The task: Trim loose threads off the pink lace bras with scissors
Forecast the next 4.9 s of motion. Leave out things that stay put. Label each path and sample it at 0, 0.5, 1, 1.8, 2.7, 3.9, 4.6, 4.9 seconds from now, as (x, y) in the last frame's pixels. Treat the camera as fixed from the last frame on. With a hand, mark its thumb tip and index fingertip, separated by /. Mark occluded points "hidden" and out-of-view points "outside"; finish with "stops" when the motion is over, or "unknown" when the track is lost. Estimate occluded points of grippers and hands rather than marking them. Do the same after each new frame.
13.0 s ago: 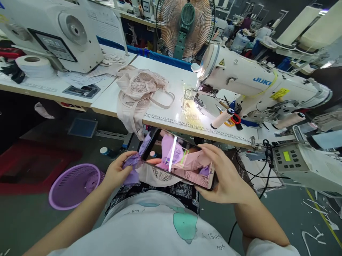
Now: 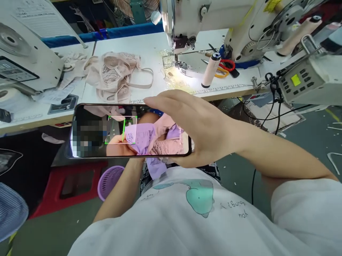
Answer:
black smartphone: (131, 131) (140, 114) (146, 103) (159, 85) stops
purple QR code fabric tag: hidden hidden (149, 148) (150, 141) hidden (153, 143) (156, 140) (157, 139)

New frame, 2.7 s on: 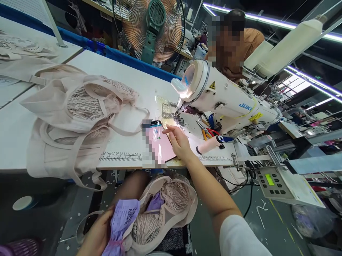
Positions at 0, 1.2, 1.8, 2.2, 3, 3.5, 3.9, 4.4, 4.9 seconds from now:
purple QR code fabric tag: hidden (121, 233) (127, 227) (131, 224) (131, 223) (131, 223) (143, 225) (146, 221) (149, 216)
right hand: (170, 134)/(166, 130) (180, 158)/(173, 153) (176, 162)/(168, 154) (173, 165)/(164, 159) (181, 156)/(177, 148) (182, 159)/(177, 152) (176, 168)/(171, 159) (176, 164)/(172, 154) (181, 168)/(177, 162)

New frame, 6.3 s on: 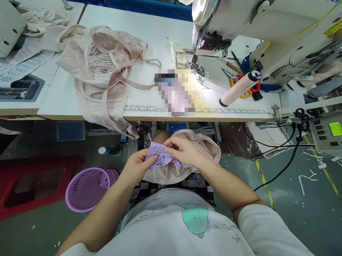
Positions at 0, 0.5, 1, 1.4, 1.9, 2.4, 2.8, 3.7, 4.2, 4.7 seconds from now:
purple QR code fabric tag: (165, 156) (164, 155) (166, 153) (167, 152) (164, 150) (161, 148) (162, 149) (167, 153) (165, 152) (163, 151)
left hand: (160, 157)/(161, 152) (159, 156)/(160, 151) (158, 154)/(159, 149) (157, 152)/(156, 149) (153, 149)/(153, 146) (152, 147)/(154, 145) (153, 148)/(153, 145) (156, 153)/(156, 149) (154, 154)/(154, 148) (152, 153)/(152, 146)
right hand: (165, 151)/(164, 150) (165, 148)/(164, 150) (170, 143)/(167, 144) (201, 112)/(197, 103) (183, 103)/(178, 96) (180, 110)/(175, 103) (190, 108)/(185, 102) (194, 109)/(190, 102) (194, 108)/(190, 101) (182, 106)/(178, 98)

